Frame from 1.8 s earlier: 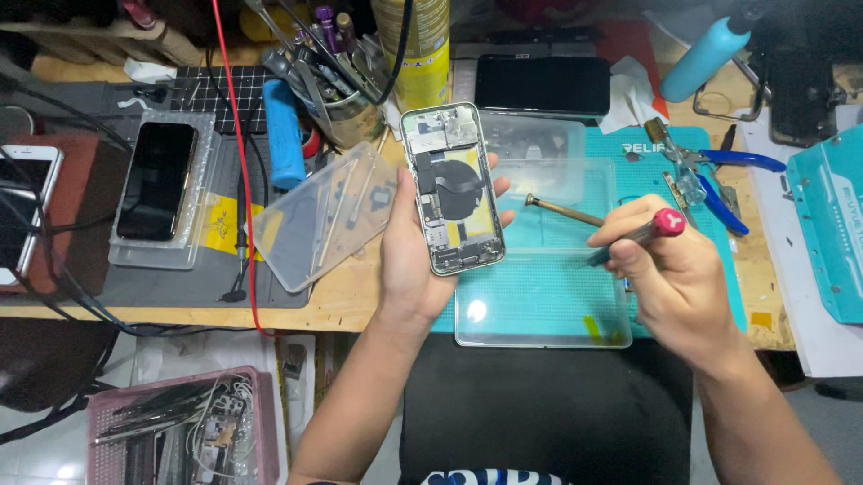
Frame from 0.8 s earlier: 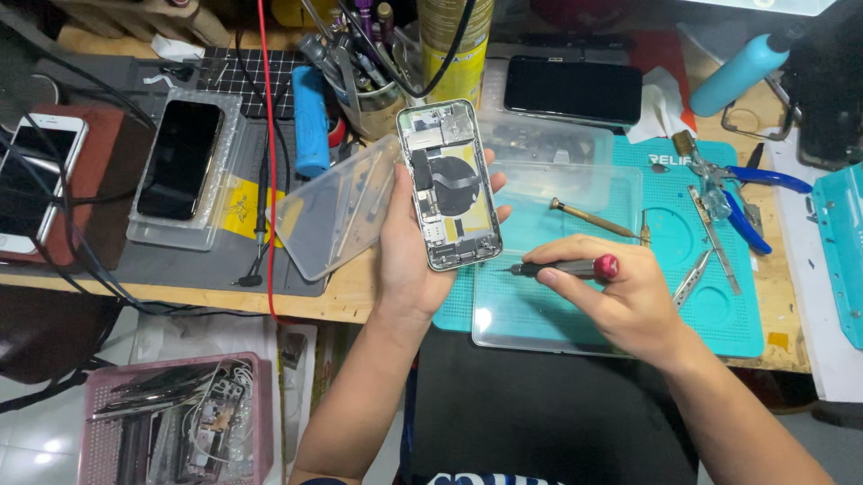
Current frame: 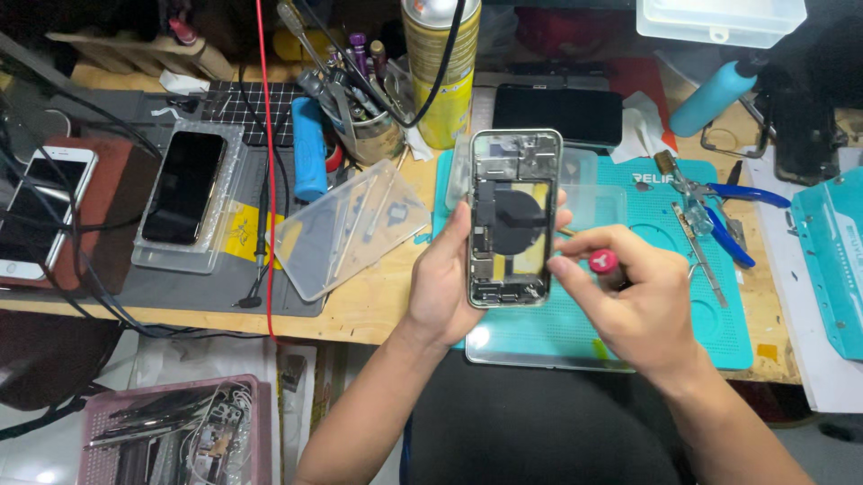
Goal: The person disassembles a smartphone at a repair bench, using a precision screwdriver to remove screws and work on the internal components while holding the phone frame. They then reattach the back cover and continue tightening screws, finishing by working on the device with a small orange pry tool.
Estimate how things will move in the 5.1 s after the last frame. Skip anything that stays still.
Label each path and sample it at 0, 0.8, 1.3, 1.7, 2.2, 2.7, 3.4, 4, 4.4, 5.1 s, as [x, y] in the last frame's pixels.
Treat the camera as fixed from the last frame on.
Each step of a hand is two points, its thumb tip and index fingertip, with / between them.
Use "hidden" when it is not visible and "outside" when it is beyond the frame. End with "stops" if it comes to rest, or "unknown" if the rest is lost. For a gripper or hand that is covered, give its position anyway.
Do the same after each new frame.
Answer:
mint green iPhone housing: [514, 218] [563, 245] [549, 266] [543, 269] [535, 268] [549, 276] [547, 270] [547, 273] [561, 282] [569, 287]
precision screwdriver with pink cap: [607, 269] [660, 266] [639, 255] [683, 233] [696, 248] [690, 265] [684, 250] [684, 248] [680, 268] [690, 266]
left hand: [461, 198]/[533, 183] [532, 240]/[518, 177] [571, 330]/[562, 200] [525, 263]/[584, 230] [477, 212]/[584, 222] [507, 268]/[589, 247] [505, 217]/[590, 231] [512, 221]/[591, 236] [536, 267]/[603, 262] [537, 278]/[596, 287]
right hand: [556, 267]/[566, 250] [601, 262]/[601, 256] [568, 261]/[577, 257] [618, 212]/[618, 214] [621, 234]/[630, 189] [619, 244]/[629, 198] [620, 226]/[624, 186] [615, 233]/[625, 186] [601, 250]/[613, 208] [601, 257]/[613, 219]

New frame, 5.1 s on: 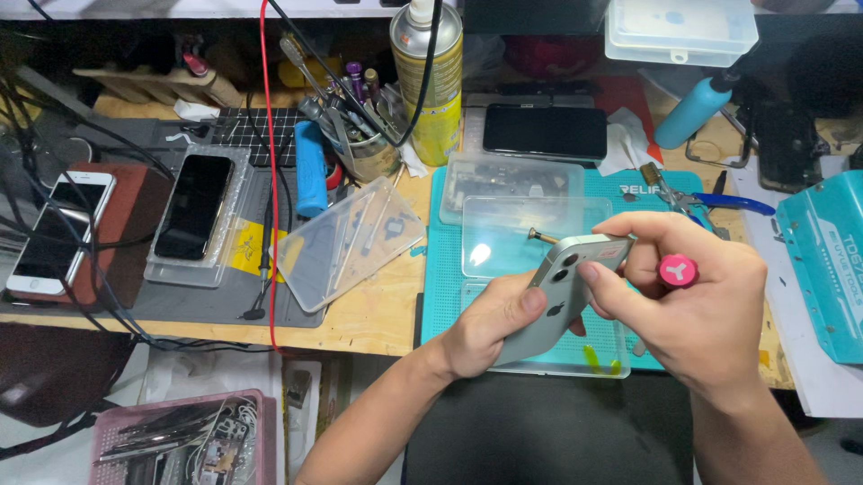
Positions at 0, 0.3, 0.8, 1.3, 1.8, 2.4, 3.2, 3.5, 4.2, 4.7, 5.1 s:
mint green iPhone housing: [561, 296] [531, 266] [507, 238] [497, 236] [420, 238] [398, 245] [439, 253] [524, 259] [557, 279] [529, 273] [541, 297]
precision screwdriver with pink cap: [676, 273] [679, 271] [627, 320] [634, 330] [583, 285] [501, 305] [551, 293] [684, 271] [691, 289] [687, 288] [684, 301]
left hand: [528, 287]/[589, 296] [483, 216]/[570, 206] [443, 195]/[525, 178] [435, 194]/[515, 174] [366, 207]/[429, 179] [351, 224]/[407, 196] [444, 234]/[455, 205] [544, 300]/[511, 211] [562, 323]/[551, 217] [564, 297]/[522, 194] [557, 337]/[579, 250]
right hand: [591, 267]/[600, 230] [617, 251]/[616, 203] [555, 318]/[571, 267] [564, 308]/[570, 286] [566, 267]/[551, 283] [496, 316]/[481, 290] [532, 304]/[531, 288] [638, 265]/[645, 259] [647, 285]/[654, 274] [644, 283]/[650, 271] [641, 301]/[646, 293]

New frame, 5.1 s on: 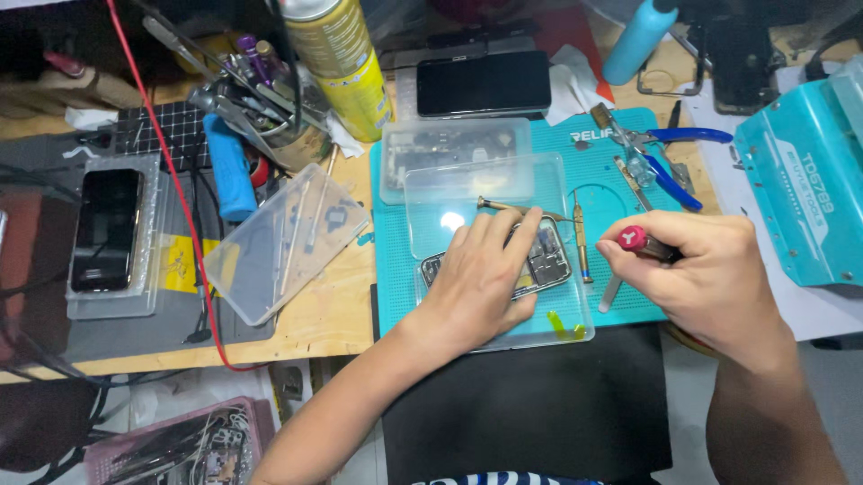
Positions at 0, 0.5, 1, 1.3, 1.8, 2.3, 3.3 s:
precision screwdriver with pink cap: [649, 245] [644, 257] [638, 261] [650, 268] [607, 308] [595, 312] [608, 293]
small strip of amber tape: [557, 323] [561, 330] [561, 310] [551, 273] [549, 273] [545, 276] [537, 280]
left hand: [529, 300]/[538, 208] [579, 340]/[552, 331] [562, 298]/[552, 297] [537, 262]/[541, 268] [534, 244]/[554, 276] [541, 251]/[554, 282] [528, 249]/[546, 286]
right hand: [606, 252]/[610, 242] [606, 260]/[610, 257] [607, 269]/[606, 264] [601, 265]/[604, 256] [570, 293]/[575, 274] [576, 306]/[568, 277] [564, 290]/[571, 274]

